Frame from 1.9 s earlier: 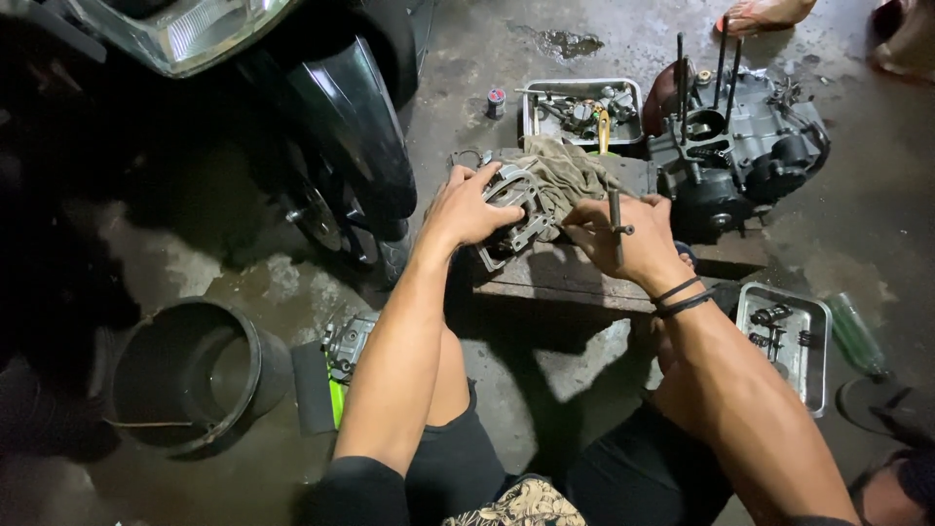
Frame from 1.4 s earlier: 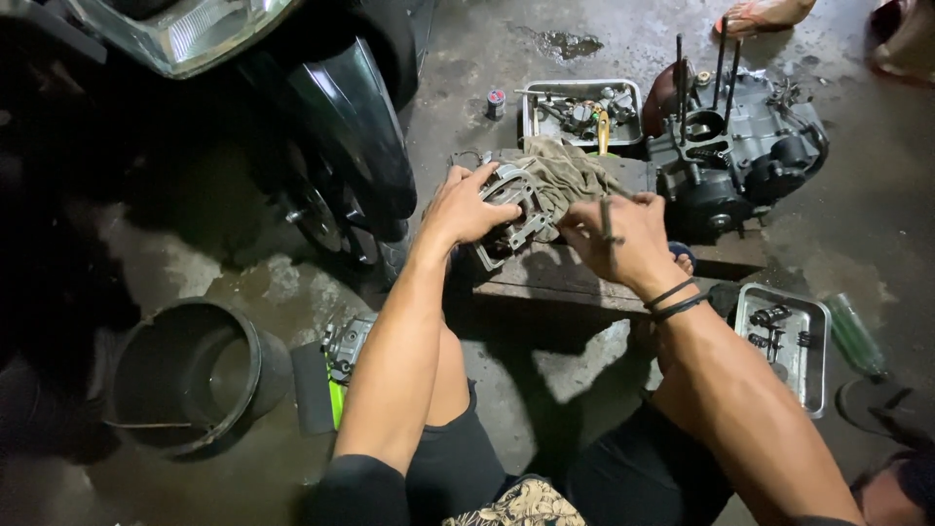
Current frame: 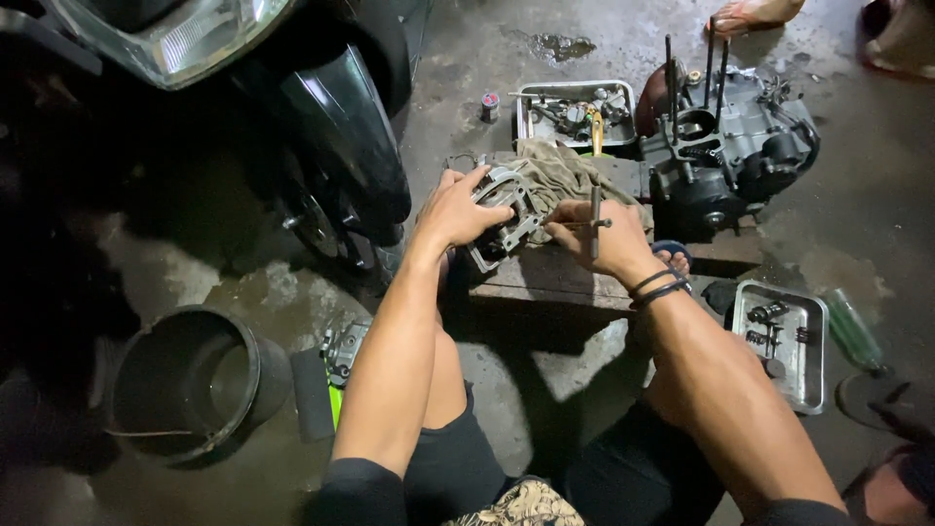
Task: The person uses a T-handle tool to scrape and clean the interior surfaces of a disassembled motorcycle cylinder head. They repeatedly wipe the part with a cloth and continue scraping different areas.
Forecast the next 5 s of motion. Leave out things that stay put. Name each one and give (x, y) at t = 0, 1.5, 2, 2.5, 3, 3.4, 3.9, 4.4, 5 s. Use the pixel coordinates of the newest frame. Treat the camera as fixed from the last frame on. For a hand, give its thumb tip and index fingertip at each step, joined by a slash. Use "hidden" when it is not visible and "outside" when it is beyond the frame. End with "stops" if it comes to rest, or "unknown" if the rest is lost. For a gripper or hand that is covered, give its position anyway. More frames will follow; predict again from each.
metal T-handle tool: (596, 222) (608, 219) (604, 219) (590, 226) (596, 228) (589, 234) (597, 233) (601, 232) (615, 229)
right hand: (550, 223)/(554, 226) (558, 223)/(563, 226) (554, 225)/(561, 226) (547, 232)/(558, 232) (553, 232)/(559, 230) (549, 236)/(554, 238) (558, 235)/(561, 237) (562, 230)/(568, 230) (573, 237)/(579, 235)

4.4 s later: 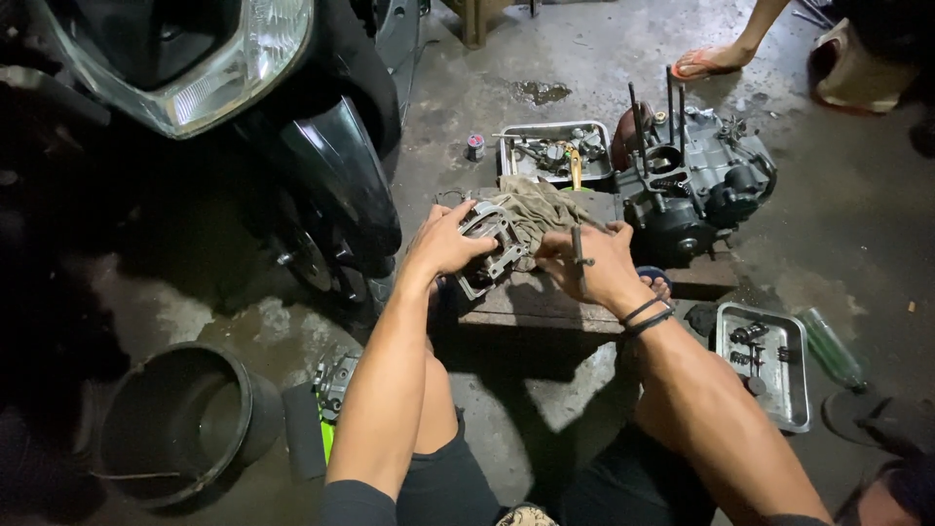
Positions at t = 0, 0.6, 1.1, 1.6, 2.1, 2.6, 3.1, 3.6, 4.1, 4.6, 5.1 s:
metal T-handle tool: (579, 260) (591, 256) (594, 264) (595, 285) (586, 292) (598, 295) (623, 272) (562, 265) (600, 260) (597, 242) (660, 239)
right hand: (543, 259)/(548, 259) (553, 265)/(559, 264) (556, 268)/(565, 270) (561, 282)/(580, 289) (601, 308)/(597, 290) (590, 295)/(589, 282) (600, 245)/(608, 234) (570, 259)/(568, 250) (567, 255)/(576, 250) (564, 230)/(567, 227) (600, 229)/(610, 258)

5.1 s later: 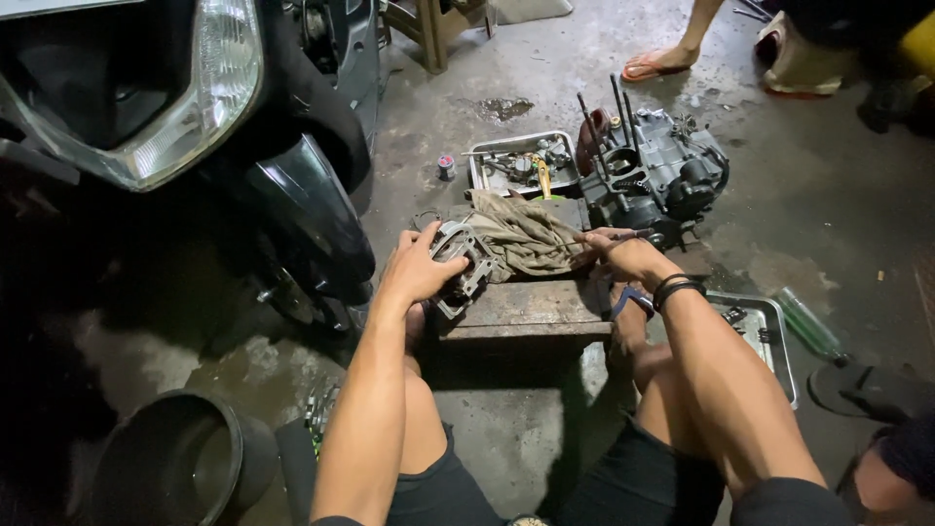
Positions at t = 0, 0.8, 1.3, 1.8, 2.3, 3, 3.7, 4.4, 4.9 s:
metal T-handle tool: (619, 238) (638, 237) (625, 238) (621, 241) (617, 242) (616, 243) (613, 243) (610, 244) (593, 255)
right hand: (561, 235)/(577, 261) (601, 232)/(599, 225) (594, 222)/(596, 223) (591, 229)/(592, 218) (587, 235)/(588, 222) (584, 239)/(585, 227) (584, 242)/(584, 230) (581, 240)/(580, 228) (568, 249)/(568, 235)

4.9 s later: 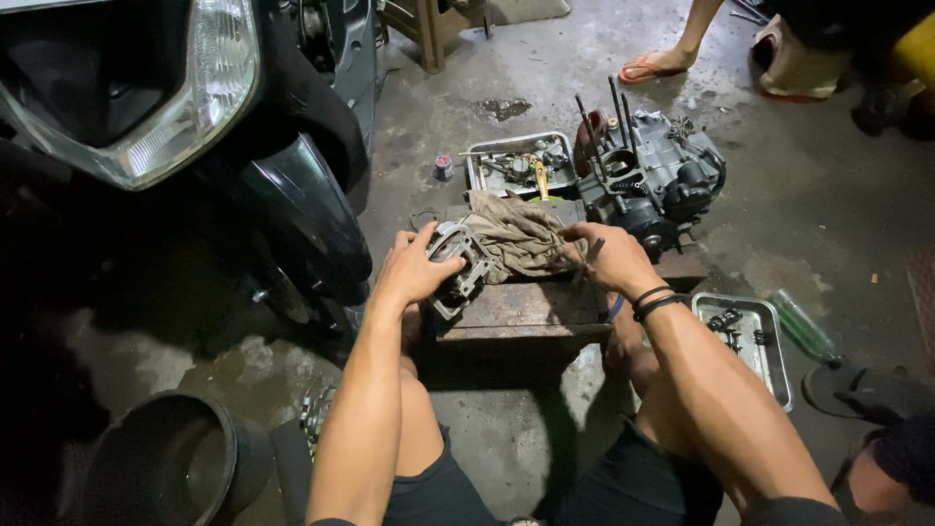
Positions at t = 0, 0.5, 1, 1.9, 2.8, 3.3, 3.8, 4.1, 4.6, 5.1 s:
silver motorcycle cylinder head: (454, 270) (455, 270) (455, 270) (459, 273) (459, 273) (460, 274) (459, 273) (453, 269) (444, 275) (437, 285)
metal T-handle tool: (590, 257) (547, 273) (523, 295) (520, 267) (567, 218) (547, 213) (525, 273) (511, 262) (506, 269) (502, 264)
left hand: (464, 264)/(436, 226) (463, 264)/(435, 226) (465, 264)/(435, 226) (469, 268)/(440, 227) (473, 268)/(441, 227) (472, 268)/(447, 225) (475, 272)/(451, 228) (459, 260)/(440, 221) (452, 288)/(430, 228) (441, 316)/(408, 246)
right hand: (566, 251)/(566, 236) (514, 260)/(527, 254) (484, 291)/(497, 275) (509, 275)/(505, 249) (570, 209)/(557, 200) (552, 225)/(539, 198) (535, 283)/(541, 286) (529, 272)/(525, 269) stops

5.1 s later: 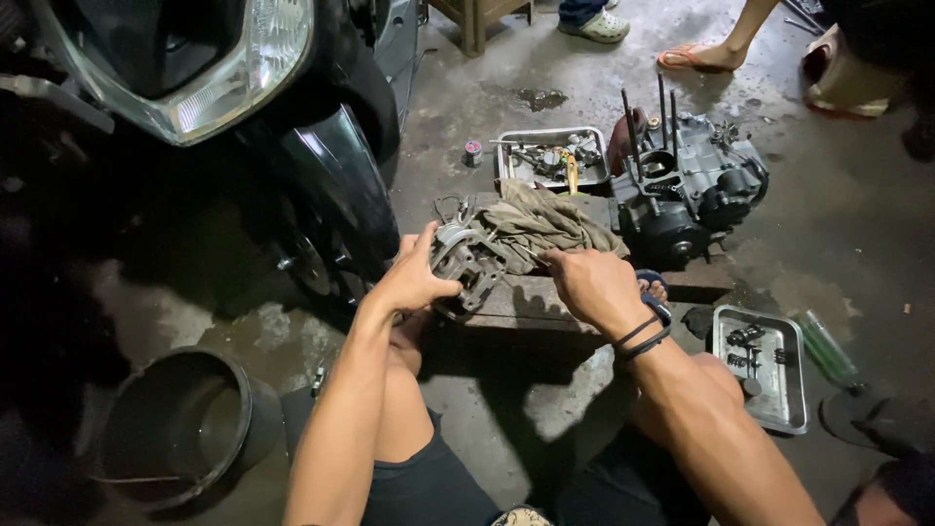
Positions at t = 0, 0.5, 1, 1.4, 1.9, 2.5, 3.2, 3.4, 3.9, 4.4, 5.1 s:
silver motorcycle cylinder head: (466, 269) (453, 247) (470, 251) (476, 247) (478, 244) (478, 247) (484, 248) stops
metal T-handle tool: (532, 254) (533, 249) (534, 256) (531, 256) (551, 230) (530, 251) (530, 250) (527, 257) (528, 247) (519, 254) (520, 256)
left hand: (468, 300)/(439, 227) (451, 259)/(414, 210) (470, 260)/(438, 221) (486, 253)/(442, 217) (488, 242)/(443, 218) (485, 237)/(439, 224) (485, 230)/(445, 223) (488, 228)/(447, 223) (486, 231)/(444, 224) (491, 229)/(449, 222) (493, 231)/(451, 222)
right hand: (558, 270)/(554, 268) (545, 265)/(547, 257) (551, 270)/(551, 269) (548, 269)/(549, 265) (570, 265)/(559, 242) (557, 267)/(542, 257) (543, 269)/(551, 277) (539, 279)/(548, 280) (542, 268)/(548, 276) (530, 266)/(531, 274) (529, 271)/(539, 280)

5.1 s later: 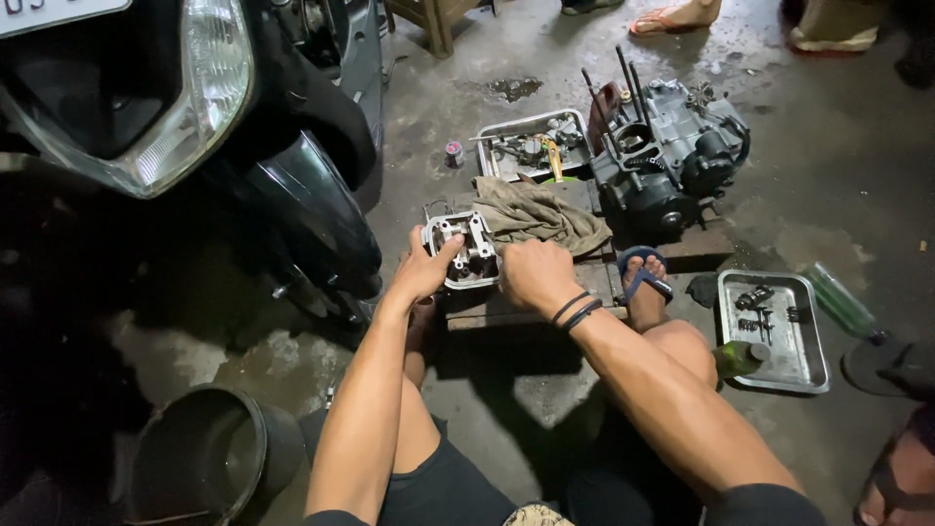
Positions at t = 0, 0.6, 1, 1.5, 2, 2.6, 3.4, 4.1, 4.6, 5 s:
metal T-handle tool: (497, 253) (495, 246) (493, 247) (495, 248) (493, 242) (495, 245) (492, 245) (490, 238) (483, 237) (482, 235)
right hand: (508, 266)/(520, 274) (505, 259)/(510, 257) (505, 264)/(513, 265) (505, 267)/(516, 267) (506, 260)/(510, 259) (508, 260)/(509, 260) (507, 258)/(503, 255) (507, 250)/(509, 254) (500, 257)/(504, 263) (500, 249)/(501, 252)

